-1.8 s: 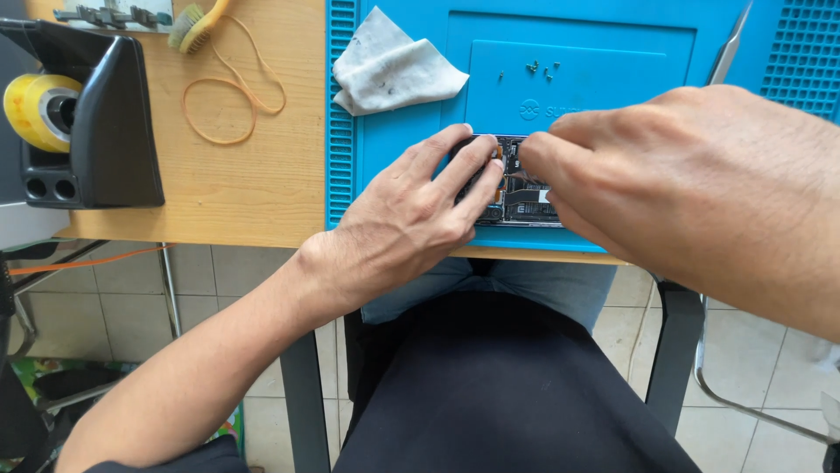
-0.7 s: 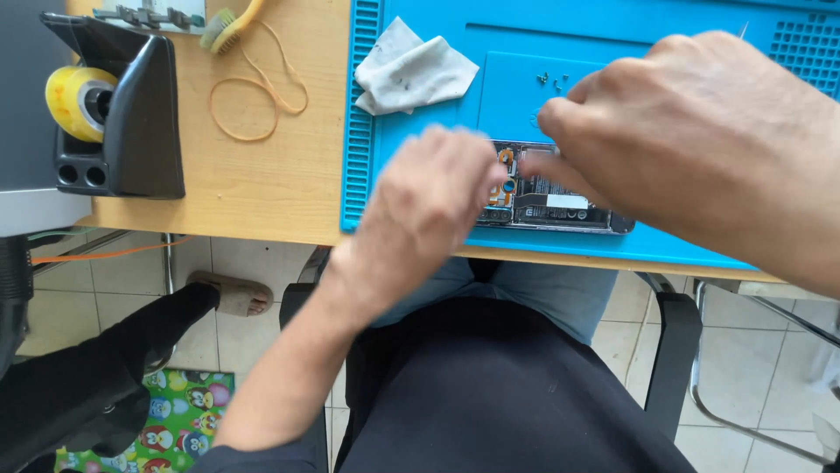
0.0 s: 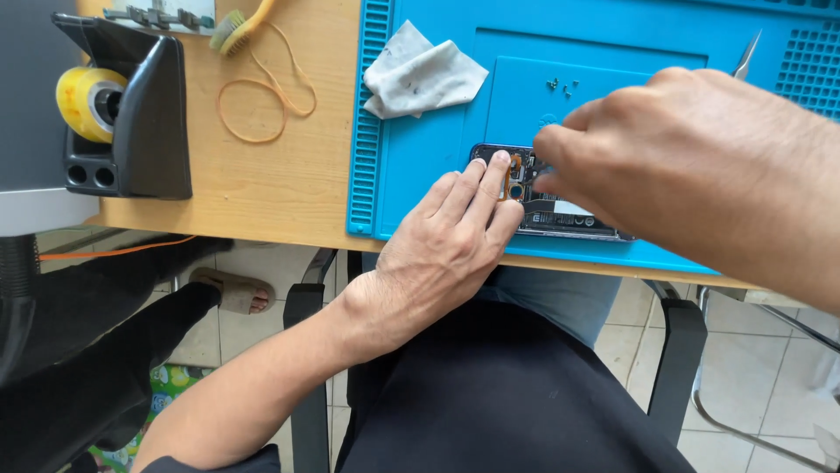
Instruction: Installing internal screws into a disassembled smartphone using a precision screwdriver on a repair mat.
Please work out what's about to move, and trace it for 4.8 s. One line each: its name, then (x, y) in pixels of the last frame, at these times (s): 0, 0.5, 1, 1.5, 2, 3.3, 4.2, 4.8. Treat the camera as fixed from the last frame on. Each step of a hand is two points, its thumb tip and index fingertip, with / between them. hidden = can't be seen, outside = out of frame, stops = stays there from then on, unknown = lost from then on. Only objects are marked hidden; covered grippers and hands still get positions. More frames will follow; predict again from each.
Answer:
silver precision screwdriver: (542, 175) (631, 158) (649, 254) (641, 233) (587, 135) (585, 118) (562, 132) (557, 140)
left hand: (493, 213)/(504, 209) (509, 199)/(503, 178) (561, 252)/(564, 247) (536, 230)/(541, 223) (546, 188)/(538, 151) (519, 209)/(511, 155) (531, 72)/(547, 83) (489, 157)/(469, 174)
right hand: (548, 192)/(608, 184) (623, 179)/(636, 157) (682, 265)/(669, 241) (656, 236)/(660, 219) (596, 132)/(635, 125) (567, 138)/(635, 105) (582, 117)/(618, 117) (543, 118)/(634, 125)

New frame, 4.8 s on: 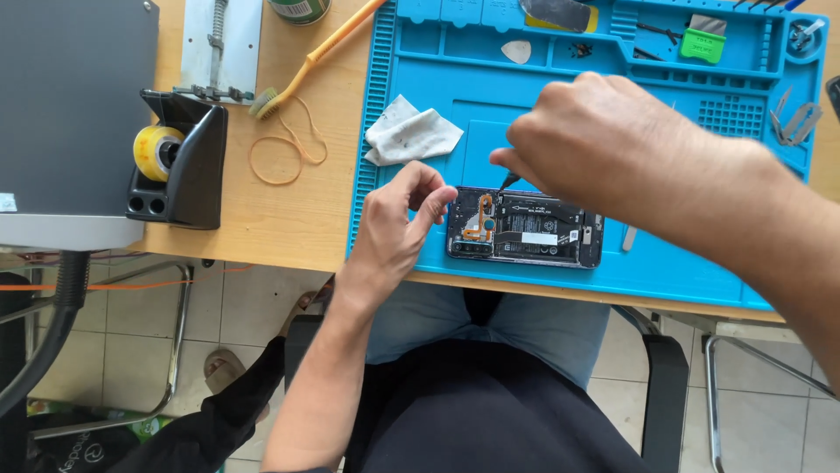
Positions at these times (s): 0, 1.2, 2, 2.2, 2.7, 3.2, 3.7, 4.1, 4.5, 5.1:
silver precision screwdriver: (511, 179) (569, 233) (579, 223) (620, 203) (534, 200) (516, 205) (512, 222) (512, 222) (504, 211) (498, 209)
left hand: (454, 189)/(442, 205) (461, 225)/(464, 218) (482, 220)/(485, 211) (466, 236)/(438, 181) (489, 270)/(481, 205) (489, 266)/(482, 206) (467, 232)/(459, 232) (466, 230)/(462, 231) (484, 244)/(476, 210) (485, 242)/(479, 212)
right hand: (498, 161)/(568, 166) (593, 230)/(590, 228) (581, 231)/(592, 216) (638, 209)/(657, 200) (533, 198)/(526, 195) (513, 203)/(504, 199) (518, 218)/(513, 215) (517, 216)/(510, 213) (511, 202)/(498, 202) (504, 202)/(488, 199)

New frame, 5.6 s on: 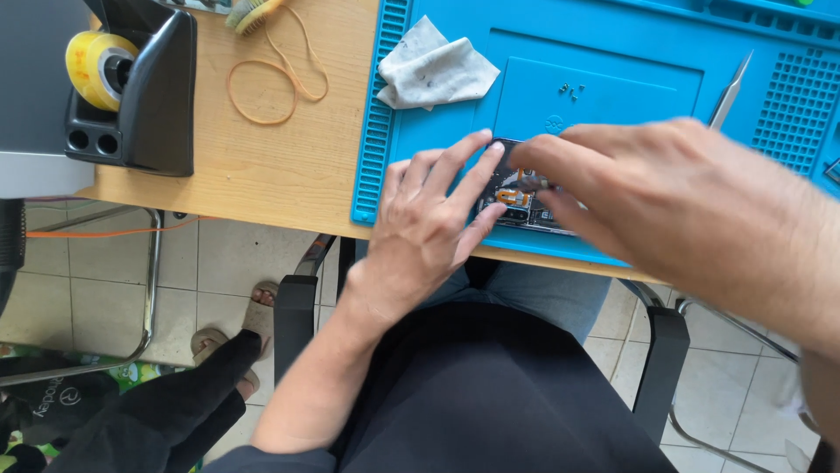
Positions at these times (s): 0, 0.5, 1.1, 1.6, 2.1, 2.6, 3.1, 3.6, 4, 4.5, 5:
silver precision screwdriver: (533, 181) (523, 171) hidden hidden (823, 116) (749, 211) (699, 223) (632, 232) (622, 236) (629, 216) (641, 222)
left hand: (502, 203)/(498, 147) (471, 187)/(524, 146) (469, 178)/(500, 155) (481, 179)/(488, 160) (562, 79)/(559, 71) (552, 73)/(550, 79) (580, 128)/(593, 122) (574, 210)/(569, 202) (560, 218)/(557, 211) (541, 206)/(539, 200) (539, 257)/(551, 189)
right hand: (556, 195)/(545, 179) (539, 187)/(549, 145) (536, 160)/(575, 172) (543, 171)/(551, 184) outside (770, 222)/(762, 207) (729, 243)/(713, 218) (663, 250)/(646, 226) (647, 244)/(637, 226) (661, 227)/(666, 213) (635, 209)/(655, 203)

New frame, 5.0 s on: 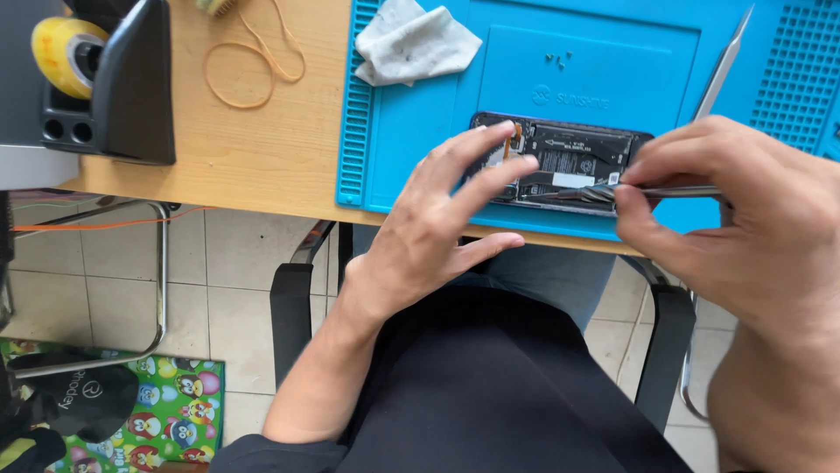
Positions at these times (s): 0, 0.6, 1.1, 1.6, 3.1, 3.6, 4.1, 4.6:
silver precision screwdriver: (623, 192) (589, 192) hidden hidden hidden (659, 183) (617, 170) (543, 187)
left hand: (524, 235)/(529, 162) (508, 236)/(533, 187) (476, 216)/(488, 204) (510, 72)/(517, 71) (539, 149)/(543, 99) (547, 157)/(536, 120) (491, 202)/(475, 130) (492, 234)/(507, 182)
right hand: (618, 179)/(636, 171) (590, 171)/(579, 186) (584, 225)/(533, 223) (560, 234)/(587, 195) unknown

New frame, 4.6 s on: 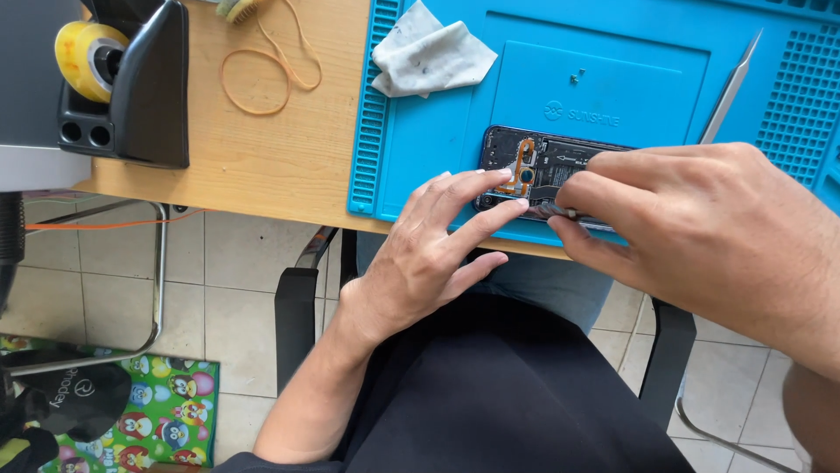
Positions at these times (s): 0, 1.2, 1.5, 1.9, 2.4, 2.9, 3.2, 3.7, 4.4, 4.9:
silver precision screwdriver: (558, 210) (538, 160) (556, 178) hidden hidden hidden hidden hidden hidden (834, 149)
left hand: (503, 252)/(522, 204) (571, 70)/(572, 77) (595, 80)/(598, 100) (572, 94)/(576, 100) (553, 72)/(551, 84) (470, 190)/(462, 200) (465, 202)/(459, 209) (464, 204)/(459, 209) (463, 206)/(461, 208) (488, 220)/(488, 213)
right hand: (558, 217)/(581, 207) (551, 194)/(551, 180) (559, 202)/(582, 194) (537, 232)/(538, 210) (512, 206)/(519, 210) (530, 216)/(552, 216) (567, 209)/(549, 221) (532, 215)/(559, 224) (549, 220)/(545, 242) (821, 173)/(839, 125)

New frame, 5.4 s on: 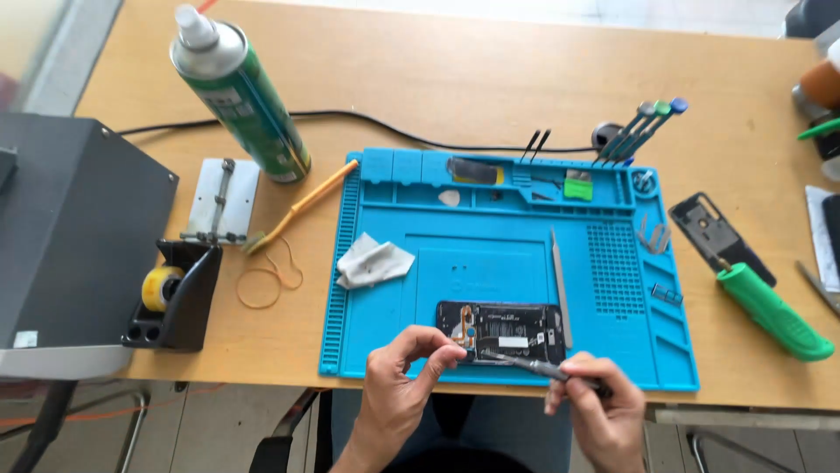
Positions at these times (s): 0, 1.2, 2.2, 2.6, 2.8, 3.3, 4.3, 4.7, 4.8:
silver precision screwdriver: (549, 369) (525, 359) (472, 281) (464, 281) (461, 283) (449, 288) (451, 289) (477, 285) (498, 305)
left hand: (455, 349)/(456, 347) (469, 350)/(447, 335) (465, 371)/(454, 290) (466, 369)/(451, 288) (465, 370)/(450, 289) (446, 262)/(451, 267) (419, 266)/(417, 270) (379, 305)/(384, 310) (384, 322)/(390, 318)
right hand: (573, 380)/(565, 371) (543, 367)/(536, 353) (470, 277)/(456, 268) (462, 276)/(448, 268) (458, 287)/(442, 273) (445, 273)/(478, 262) (449, 278)/(487, 271) (467, 293)/(479, 285) (495, 305)/(503, 292)

